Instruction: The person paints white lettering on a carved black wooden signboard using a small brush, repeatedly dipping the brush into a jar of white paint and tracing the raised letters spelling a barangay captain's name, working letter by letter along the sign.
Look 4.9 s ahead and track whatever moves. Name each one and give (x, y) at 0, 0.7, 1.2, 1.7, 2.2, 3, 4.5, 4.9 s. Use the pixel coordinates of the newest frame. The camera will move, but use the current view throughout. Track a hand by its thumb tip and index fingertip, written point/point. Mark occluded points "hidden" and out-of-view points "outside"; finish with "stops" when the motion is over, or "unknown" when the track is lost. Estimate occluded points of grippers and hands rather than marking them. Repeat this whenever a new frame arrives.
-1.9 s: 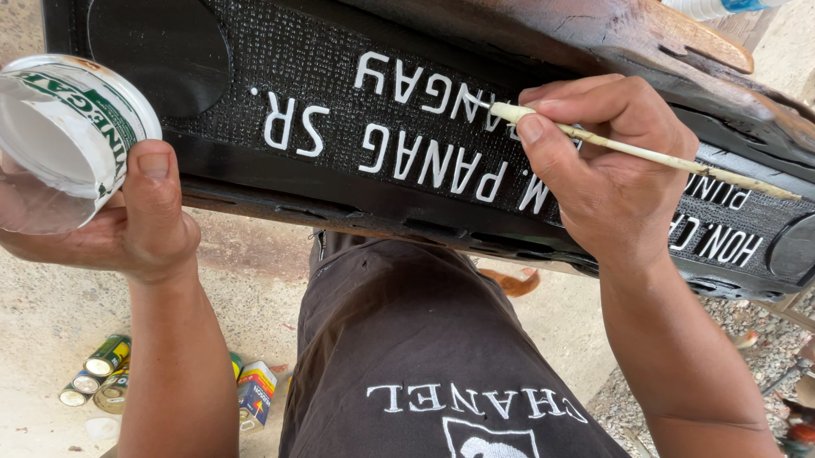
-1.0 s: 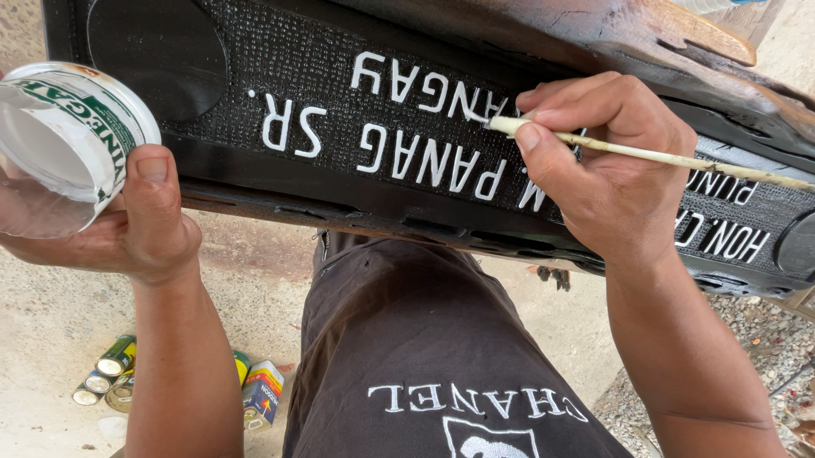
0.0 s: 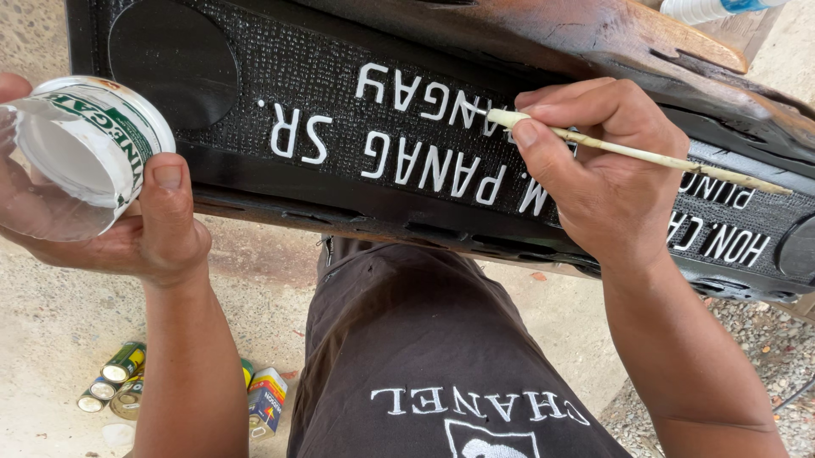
clear plastic paint cup: (79, 158) (80, 157) (106, 219) (439, 327) (439, 355) (431, 335) (390, 310) (391, 309)
thin long-handled paintbrush: (633, 153) (634, 154) (731, 221) (627, 448) (600, 432) (661, 434) (632, 192) (630, 193)
left hand: (172, 149)/outside (173, 154)/outside (200, 205)/outside (439, 337)/(438, 301) (440, 360)/(442, 342) (436, 351)/(426, 303) (401, 324)/(383, 261) (406, 323)/(384, 261)
right hand: (525, 121)/(546, 119) (524, 125)/(547, 124) (650, 186)/(666, 186) (508, 385)/(531, 373) (480, 375)/(497, 367) (590, 402)/(590, 399) (534, 146)/(556, 145) (531, 147)/(555, 146)

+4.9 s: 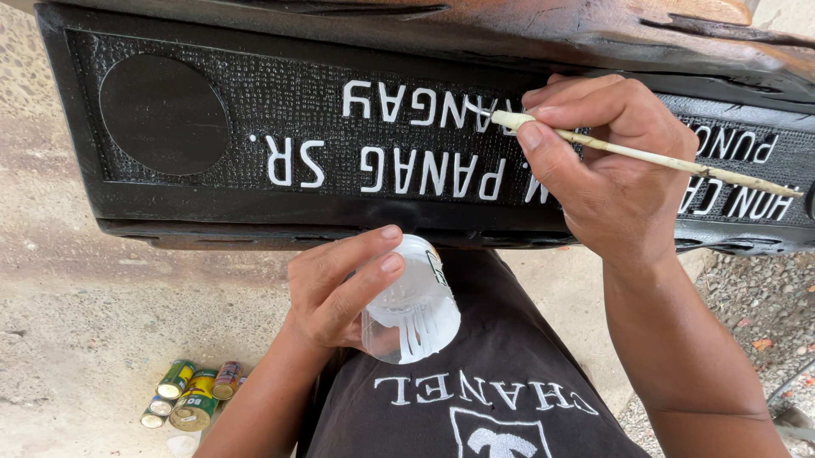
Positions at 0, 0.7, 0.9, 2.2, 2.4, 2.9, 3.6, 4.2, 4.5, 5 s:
clear plastic paint cup: (411, 303) (412, 302) (412, 303) (412, 301) (411, 302) (411, 301) (411, 301) (410, 299) (409, 297) (451, 302)
thin long-handled paintbrush: (637, 154) (633, 153) (631, 154) (635, 158) (632, 155) (635, 161) (636, 160) (632, 157) (709, 164) (727, 428)
left hand: (428, 314)/(397, 258) (427, 319)/(398, 256) (430, 311)/(398, 257) (433, 318)/(400, 257) (432, 319)/(401, 257) (430, 316)/(397, 257) (431, 311)/(399, 256) (430, 313)/(398, 255) (435, 307)/(397, 249) (465, 303)/(439, 265)
right hand: (529, 121)/(553, 117) (526, 116)/(552, 118) (526, 119)/(550, 121) (526, 126)/(548, 124) (525, 124)/(548, 123) (523, 131)/(547, 130) (525, 134)/(546, 132) (525, 134)/(545, 133) (613, 130)/(628, 132) (620, 360)/(645, 365)

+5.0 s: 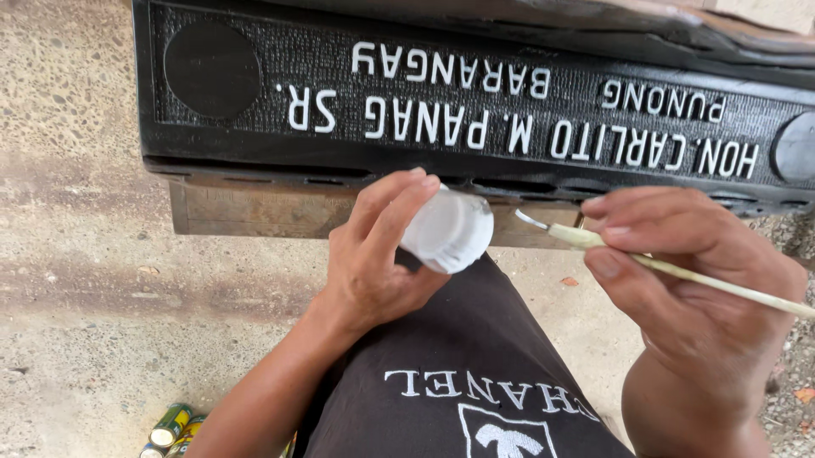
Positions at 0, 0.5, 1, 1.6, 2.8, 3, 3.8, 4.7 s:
clear plastic paint cup: (447, 229) (472, 232) (481, 239) (484, 239) (445, 226) stops
thin long-handled paintbrush: (694, 276) (660, 293) (659, 280) (695, 282) (619, 64) (614, 68) stops
left hand: (461, 241)/(433, 182) (471, 249)/(471, 200) (481, 256)/(479, 207) (484, 265)/(479, 198) (445, 247)/(437, 189) (453, 248)/(439, 189) (451, 254)/(441, 194) (448, 254)/(441, 194)
right hand: (596, 241)/(617, 235) (532, 262)/(553, 244) (536, 260)/(552, 245) (614, 267)/(613, 260) (531, 60)/(546, 52) (525, 63)/(540, 57) (524, 65)/(539, 60) (524, 69)/(539, 64)

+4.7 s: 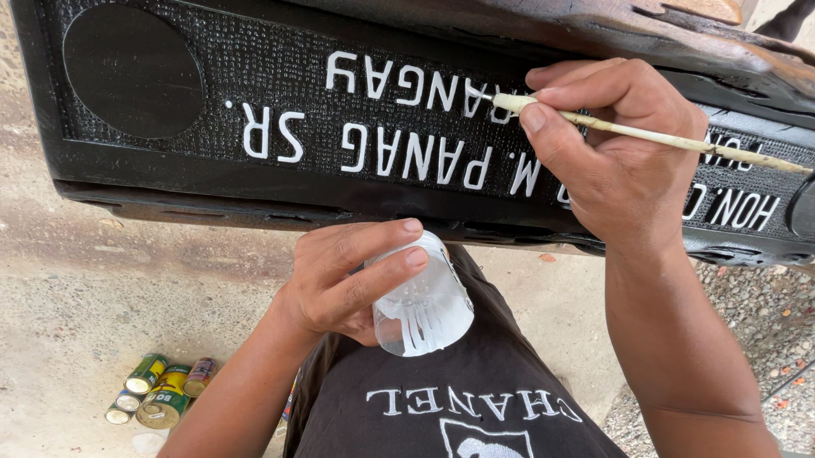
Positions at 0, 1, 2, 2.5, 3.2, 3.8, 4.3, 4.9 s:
clear plastic paint cup: (423, 296) (423, 297) (420, 296) (445, 279) (479, 320) (480, 314) (438, 310) (442, 300)
thin long-handled paintbrush: (643, 134) (645, 139) (646, 131) (711, 383) (666, 422) (705, 403) (717, 199) (655, 131)
left hand: (424, 324)/(421, 256) (425, 322)/(421, 257) (423, 319)/(418, 255) (455, 288)/(435, 233) (471, 321)/(487, 306) (477, 326)/(490, 287) (444, 325)/(448, 266) (447, 320)/(453, 261)
right hand: (536, 109)/(555, 105) (525, 113)/(550, 114) (537, 105)/(558, 102) (612, 332)/(643, 321) (527, 358)/(548, 347) (629, 373)/(630, 366) (614, 158)/(622, 149) (542, 109)/(563, 100)

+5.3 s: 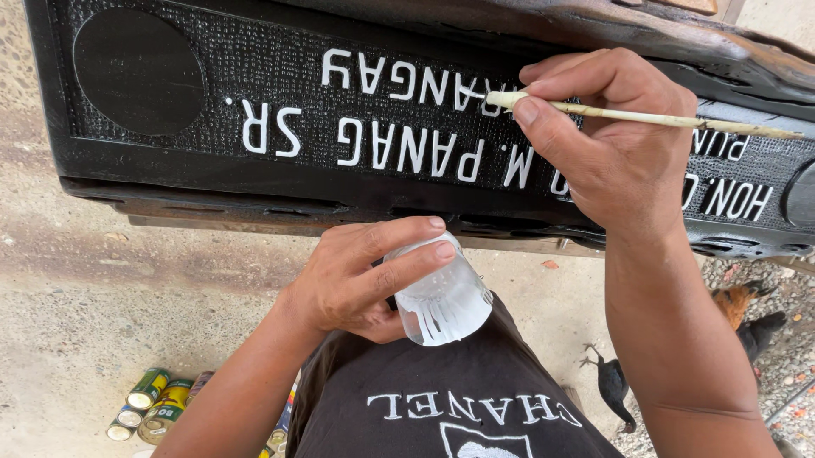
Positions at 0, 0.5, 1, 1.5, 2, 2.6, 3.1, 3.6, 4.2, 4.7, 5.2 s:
clear plastic paint cup: (441, 291) (440, 292) (441, 292) (440, 291) (445, 268) (488, 331) (544, 340) (564, 337) (429, 311) (427, 302) (432, 302)
thin long-handled paintbrush: (634, 116) (644, 114) (641, 117) (652, 112) (752, 360) (652, 452) (736, 441) (778, 425) (659, 177) (636, 149) (629, 150)
left hand: (449, 319)/(448, 250) (450, 322)/(450, 248) (450, 322)/(451, 248) (449, 322)/(449, 250) (444, 288)/(439, 219) (470, 339)/(520, 316) (523, 343)/(577, 327) (543, 347)/(592, 316) (417, 328)/(449, 270) (415, 325)/(449, 252) (429, 328)/(454, 253)
right hand: (521, 101)/(544, 92) (531, 97)/(551, 90) (529, 99)/(548, 92) (540, 96)/(561, 93) (664, 315)/(679, 307) (534, 381)/(560, 372) (619, 385)/(637, 376) (708, 389)/(701, 385) (582, 130)/(586, 141) (546, 107)/(561, 107) (534, 108)/(552, 108)

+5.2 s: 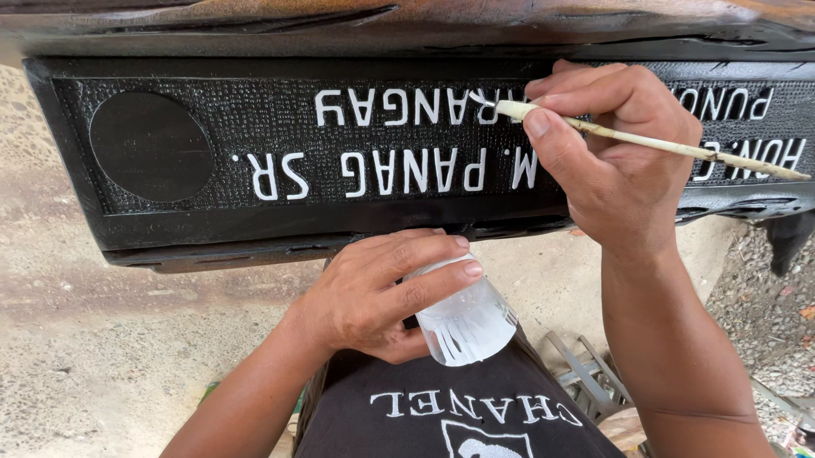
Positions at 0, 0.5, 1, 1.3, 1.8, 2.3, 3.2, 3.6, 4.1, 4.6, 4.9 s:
right hand: (536, 110)/(556, 106) (529, 109)/(551, 112) (530, 107)/(553, 107) (527, 107)/(551, 110) (532, 109)/(555, 108) (525, 109)/(548, 112) (525, 118)/(545, 121) (524, 122)/(542, 124) (519, 126)/(537, 122) (523, 124)/(542, 121) (526, 126)/(543, 122)

